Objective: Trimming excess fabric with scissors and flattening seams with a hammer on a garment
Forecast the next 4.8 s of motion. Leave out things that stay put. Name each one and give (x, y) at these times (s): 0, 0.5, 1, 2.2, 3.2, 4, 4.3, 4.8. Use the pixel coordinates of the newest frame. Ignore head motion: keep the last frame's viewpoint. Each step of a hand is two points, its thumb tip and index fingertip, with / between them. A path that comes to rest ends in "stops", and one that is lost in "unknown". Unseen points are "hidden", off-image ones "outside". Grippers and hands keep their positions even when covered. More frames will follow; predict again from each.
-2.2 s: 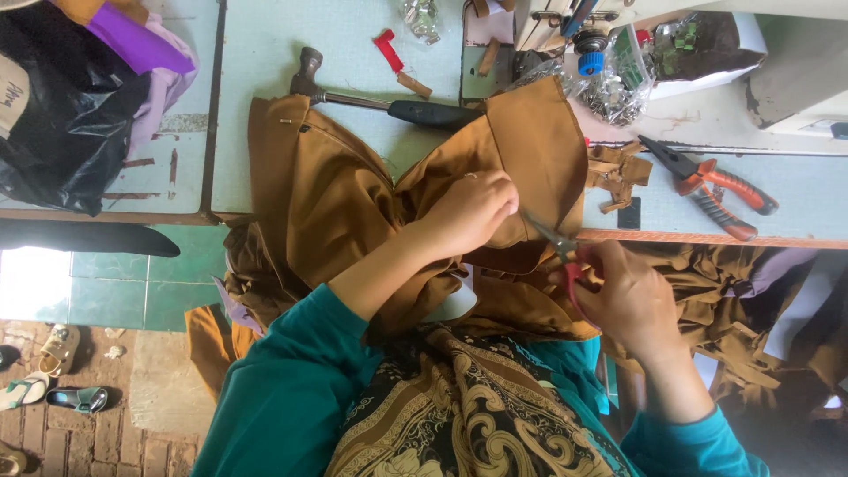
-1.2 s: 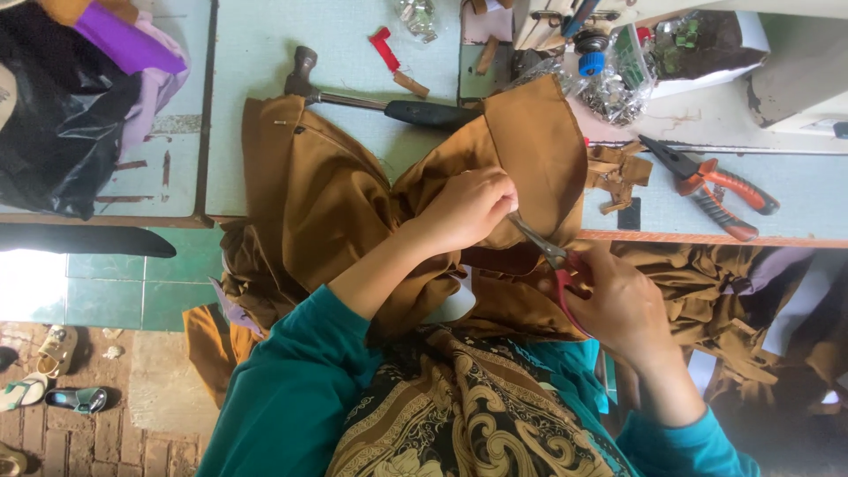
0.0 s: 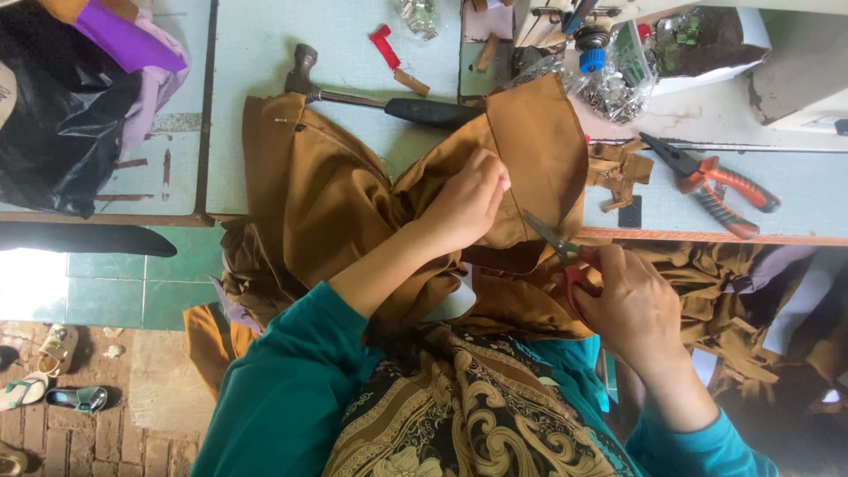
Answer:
red-handled scissors: (570, 257) (566, 247) (565, 248) (790, 175) (807, 172) stops
brown trousers: (408, 215) (406, 215) (407, 217) (415, 219) (429, 227) (381, 240) (368, 243) (371, 239)
left hand: (499, 184)/(501, 187) (509, 213)/(502, 208) (490, 199)/(493, 200) (485, 224)/(494, 232) (477, 145)/(487, 140) (445, 213)/(421, 154) (458, 200)/(435, 153) (447, 196)/(465, 165)
right hand: (570, 290)/(597, 263) (562, 280)/(593, 260) (560, 279)/(587, 256) (769, 183)/(812, 208) (555, 172)/(609, 127) (462, 258)/(448, 251) (443, 263)/(438, 260) (474, 214)/(475, 207)

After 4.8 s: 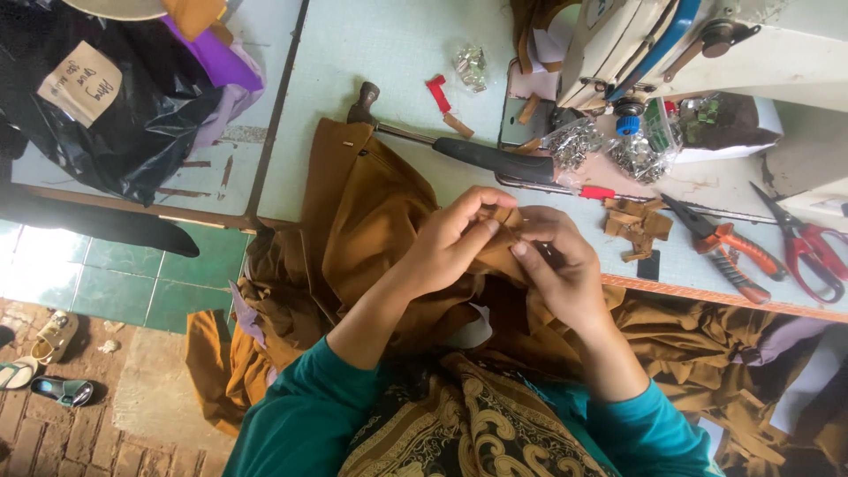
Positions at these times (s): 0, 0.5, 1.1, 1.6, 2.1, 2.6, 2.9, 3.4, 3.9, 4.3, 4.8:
brown trousers: (417, 252) (414, 251) (417, 250) (421, 251) (420, 249) (443, 247) (446, 245) (446, 242) (438, 243) stops
left hand: (493, 221)/(512, 197) (497, 247)/(497, 245) (495, 240)/(493, 219) (521, 232)/(523, 219) (513, 235)/(513, 216) (512, 207)/(515, 199) stops
right hand: (513, 242)/(515, 235) (507, 246)/(515, 240) (518, 241)/(519, 241) (519, 231)/(528, 232) (518, 229)/(527, 232) (537, 224)/(546, 215) (736, 122)/(723, 114) (666, 129)/(658, 138) (668, 131)/(637, 134) (657, 138)/(651, 139) (642, 134)/(645, 145)

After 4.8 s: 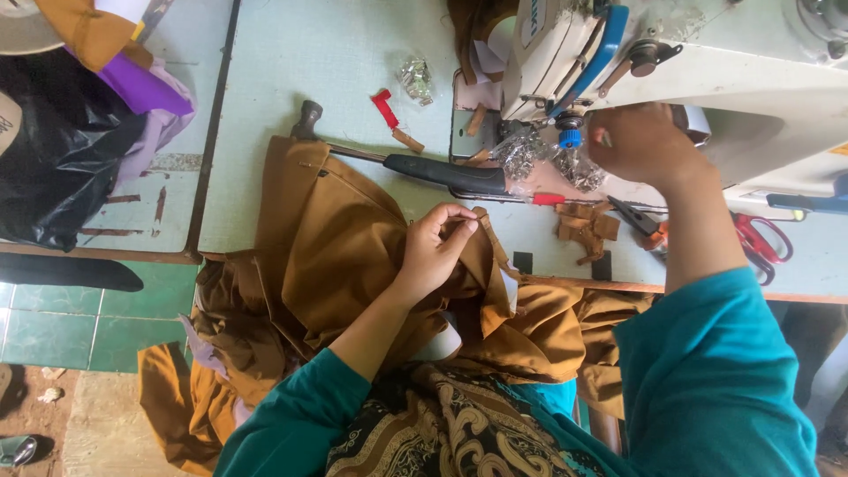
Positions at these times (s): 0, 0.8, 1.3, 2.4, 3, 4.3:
brown trousers: (400, 265) (400, 270) (398, 271) (406, 269) (401, 266) (381, 267)
left hand: (474, 223)/(473, 218) (477, 233)/(472, 211) (484, 229)/(486, 220) (478, 226)/(484, 219) (480, 232)/(482, 223) (463, 240)/(465, 232)
right hand: (588, 142)/(592, 152) (501, 245)/(503, 234) (500, 224)/(492, 218) (496, 229)/(497, 222) (506, 256)/(509, 252) (485, 284)/(495, 270)

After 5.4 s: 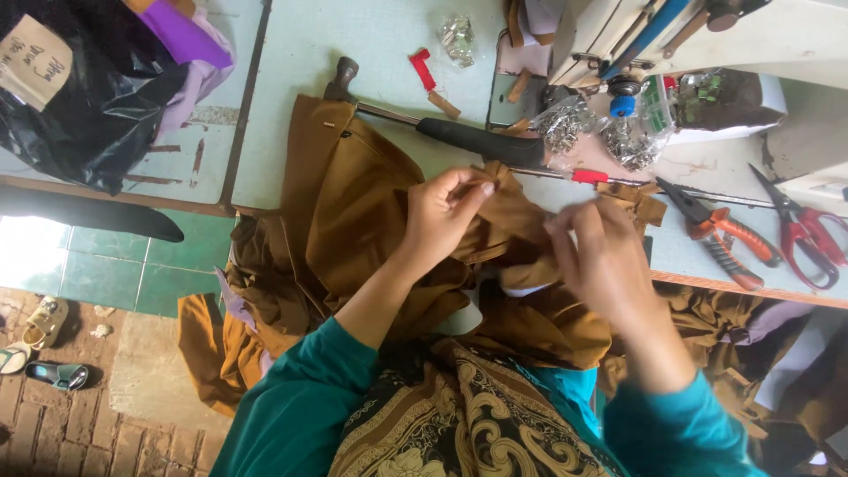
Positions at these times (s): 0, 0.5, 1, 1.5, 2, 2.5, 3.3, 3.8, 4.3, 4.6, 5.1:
brown trousers: (427, 238) (409, 234) stops
left hand: (491, 184)/(491, 177) (497, 214)/(501, 195) (491, 218)/(501, 195) (488, 208)/(491, 199) (495, 210)/(501, 198) (490, 217)/(504, 192) (494, 200)/(499, 195) (496, 199)/(500, 195) (503, 207)/(506, 203) (505, 207)/(510, 204) (512, 234)/(517, 203)
right hand: (548, 221)/(560, 217) (479, 277)/(486, 279) (500, 249)/(511, 250) (513, 225)/(518, 227) (500, 238)/(500, 234) (505, 224)/(508, 223) (509, 235)/(515, 229) (499, 229)/(501, 226) (504, 229)/(510, 225) (506, 230)/(509, 225) (513, 235)/(517, 235)

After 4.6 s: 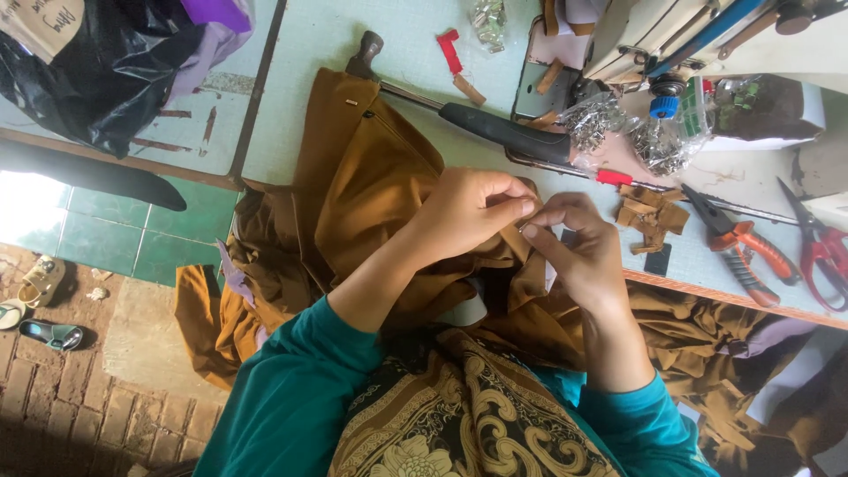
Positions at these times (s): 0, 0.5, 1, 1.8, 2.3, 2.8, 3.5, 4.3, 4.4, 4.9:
brown trousers: (424, 225) (424, 227) (429, 229) (447, 231) (450, 229) (451, 227) (451, 228) (443, 226) (437, 225) (432, 226)
left hand: (530, 204)/(535, 201) (536, 233)/(544, 202) (540, 242)/(545, 212) (583, 232)/(573, 237) (582, 230)/(577, 234) (584, 228)/(569, 228) (582, 245)/(570, 242) (551, 211)/(546, 171) (542, 239)/(525, 180) (530, 213)/(522, 175)
right hand: (526, 228)/(530, 223) (534, 233)/(538, 234) (534, 249)/(548, 242) (577, 259)/(608, 224) (592, 252)/(617, 224) (582, 235)/(610, 217) (599, 252)/(595, 255) (589, 238)/(580, 245) (580, 236)/(574, 241) (529, 245)/(538, 236)

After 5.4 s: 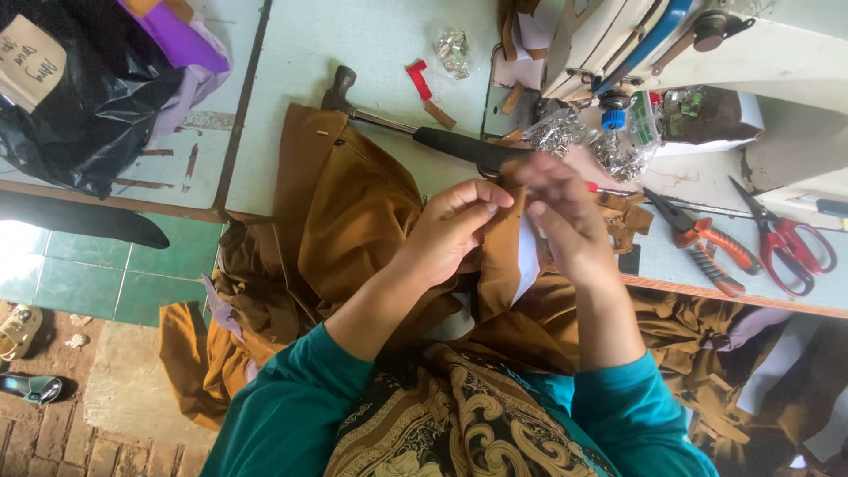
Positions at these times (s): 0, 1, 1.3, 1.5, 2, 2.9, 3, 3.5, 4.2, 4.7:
brown trousers: (413, 244) (426, 244) (427, 245) (426, 243) (428, 241) (439, 241) stops
left hand: (501, 205)/(511, 201) (517, 232)/(514, 204) (517, 238)/(514, 209) (515, 233)/(510, 205) (507, 228)/(496, 195) (513, 212)/(518, 201) (512, 210)/(519, 206) (503, 207)/(504, 204) (509, 216)/(508, 200) (509, 218)/(508, 200)
right hand: (529, 201)/(532, 159) (535, 214)/(524, 221) (530, 223)/(540, 235) (525, 222)/(537, 229) (525, 225)/(519, 227) (650, 170)/(647, 152) (718, 116)/(708, 117) (669, 119)/(673, 126) (686, 95)/(687, 106) (669, 157)/(666, 143)

